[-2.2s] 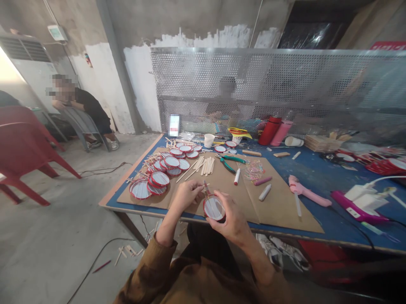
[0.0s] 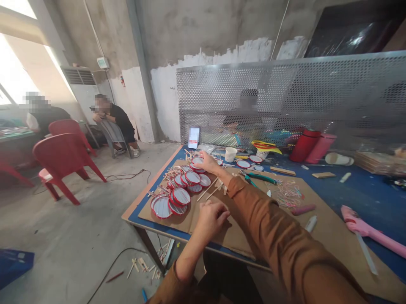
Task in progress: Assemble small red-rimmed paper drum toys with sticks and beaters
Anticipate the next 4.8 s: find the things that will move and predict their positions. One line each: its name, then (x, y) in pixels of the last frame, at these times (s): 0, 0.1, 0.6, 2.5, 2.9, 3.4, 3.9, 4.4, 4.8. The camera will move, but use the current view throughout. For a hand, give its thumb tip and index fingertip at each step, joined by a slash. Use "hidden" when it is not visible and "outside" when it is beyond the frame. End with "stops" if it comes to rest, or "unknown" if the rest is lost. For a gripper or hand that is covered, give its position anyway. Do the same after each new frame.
red-rimmed white paper drum disc: (243, 164) (243, 164) (243, 164) hidden (244, 159) (232, 178) (237, 209) (251, 224) (246, 212)
left hand: (227, 212)/(227, 217) (227, 212)/(227, 217) (229, 212)/(226, 222) (238, 224)/(239, 226) (234, 220)/(237, 226) (233, 197)/(230, 192) (236, 200)/(237, 201) (250, 218)/(241, 214) (247, 214)/(242, 206)
right hand: (193, 166)/(198, 152) (193, 164)/(198, 152) (225, 171)/(225, 165) unknown

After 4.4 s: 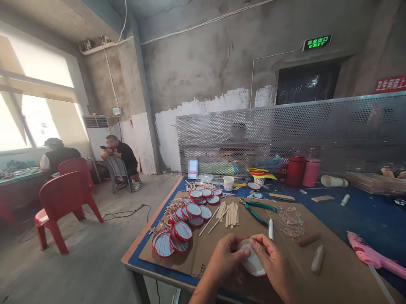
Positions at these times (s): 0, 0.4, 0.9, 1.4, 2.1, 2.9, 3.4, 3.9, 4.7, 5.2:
red-rimmed white paper drum disc: (253, 258) (246, 244) (249, 253) (250, 258) (243, 250) (250, 259) (252, 268) (245, 254) (252, 262) (248, 253)
left hand: (251, 251)/(245, 248) (248, 246)/(244, 239) (247, 247)/(244, 241) (246, 247)/(245, 245) (238, 240)/(232, 236) (244, 246)/(244, 248) (248, 251)/(242, 233) (240, 242)/(238, 245) (248, 251)/(242, 250) (244, 244)/(239, 246)
right hand: (251, 240)/(249, 246) (259, 238)/(255, 240) (254, 243)/(253, 251) (250, 246)/(247, 250) (297, 227)/(294, 232) (293, 224)/(287, 222) (248, 235)/(248, 240) (242, 240)/(239, 239) (252, 230)/(253, 234) (257, 250)/(258, 257)

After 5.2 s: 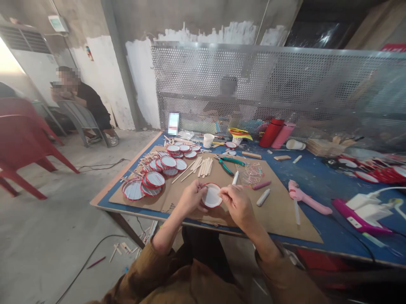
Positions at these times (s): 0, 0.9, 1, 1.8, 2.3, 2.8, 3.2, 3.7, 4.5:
red-rimmed white paper drum disc: (212, 196) (208, 191) (209, 191) (211, 202) (210, 201) (209, 200) (208, 201) (208, 204) (210, 208)
left hand: (210, 189)/(206, 191) (200, 186)/(200, 186) (202, 186)/(202, 186) (210, 193)/(210, 191) (210, 191)/(208, 194) (209, 191)/(208, 193) (208, 190)/(207, 189) (209, 193)/(208, 192) (212, 199)/(212, 199)
right hand: (220, 193)/(220, 198) (212, 207)/(210, 207) (222, 203)/(220, 205) (216, 195)/(209, 194) (253, 173)/(250, 177) (248, 170)/(246, 175) (214, 187)/(215, 190) (213, 190)/(214, 194) (215, 187)/(215, 191)

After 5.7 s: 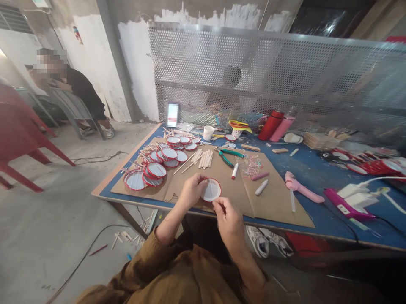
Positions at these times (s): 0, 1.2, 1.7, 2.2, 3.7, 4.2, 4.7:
red-rimmed white paper drum disc: (210, 190) (209, 187) (207, 195) (206, 196) (222, 189) (223, 189) (211, 198)
left hand: (206, 181)/(208, 182) (204, 179)/(205, 179) (209, 184)/(210, 184) (209, 184)/(211, 183) (215, 200)/(217, 179) (214, 199)/(217, 180) (212, 188)/(212, 185)
right hand: (215, 202)/(213, 204) (222, 193)/(221, 190) (214, 186)/(211, 185) (214, 186)/(211, 186) (230, 181)/(229, 182) (231, 182)/(229, 181) (215, 191)/(212, 187)

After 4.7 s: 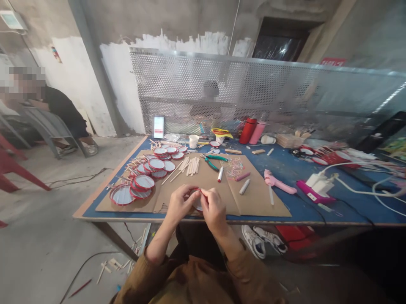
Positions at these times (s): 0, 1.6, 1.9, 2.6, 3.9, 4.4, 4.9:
red-rimmed white paper drum disc: (199, 203) (200, 193) (201, 198) (201, 190) (200, 195) stops
left hand: (199, 193)/(199, 190) (199, 187)/(199, 184) (201, 188)/(202, 189) (201, 180)/(201, 178) (198, 182)/(200, 184) stops
right hand: (202, 195)/(198, 191) (232, 166)/(234, 169) (231, 169)/(232, 173) (223, 164)/(224, 164) (202, 183)/(203, 185) (204, 180)/(203, 184) (203, 179)/(204, 182)

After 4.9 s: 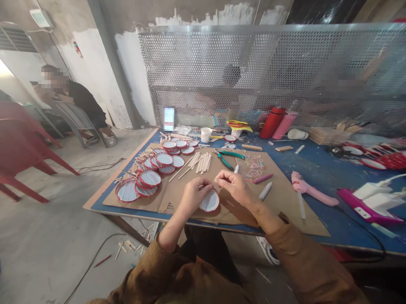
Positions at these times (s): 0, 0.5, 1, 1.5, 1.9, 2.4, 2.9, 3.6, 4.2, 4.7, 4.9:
red-rimmed white paper drum disc: (209, 200) (207, 198) (206, 194) (204, 193) (202, 192) (202, 191) (206, 195) (205, 197) stops
left hand: (211, 186)/(211, 188) (209, 182)/(206, 186) (204, 179)/(202, 182) (199, 179)/(198, 182) (197, 179)/(197, 180) (196, 178)/(197, 179) (201, 182)/(203, 183) (204, 180)/(205, 185) stops
right hand: (215, 180)/(216, 184) (216, 176)/(218, 181) (216, 189)/(217, 197) (211, 202)/(208, 207) (209, 203)/(208, 207) (211, 199)/(212, 204) (212, 193)/(210, 191) (214, 194)/(215, 193) (213, 199)/(213, 196) stops

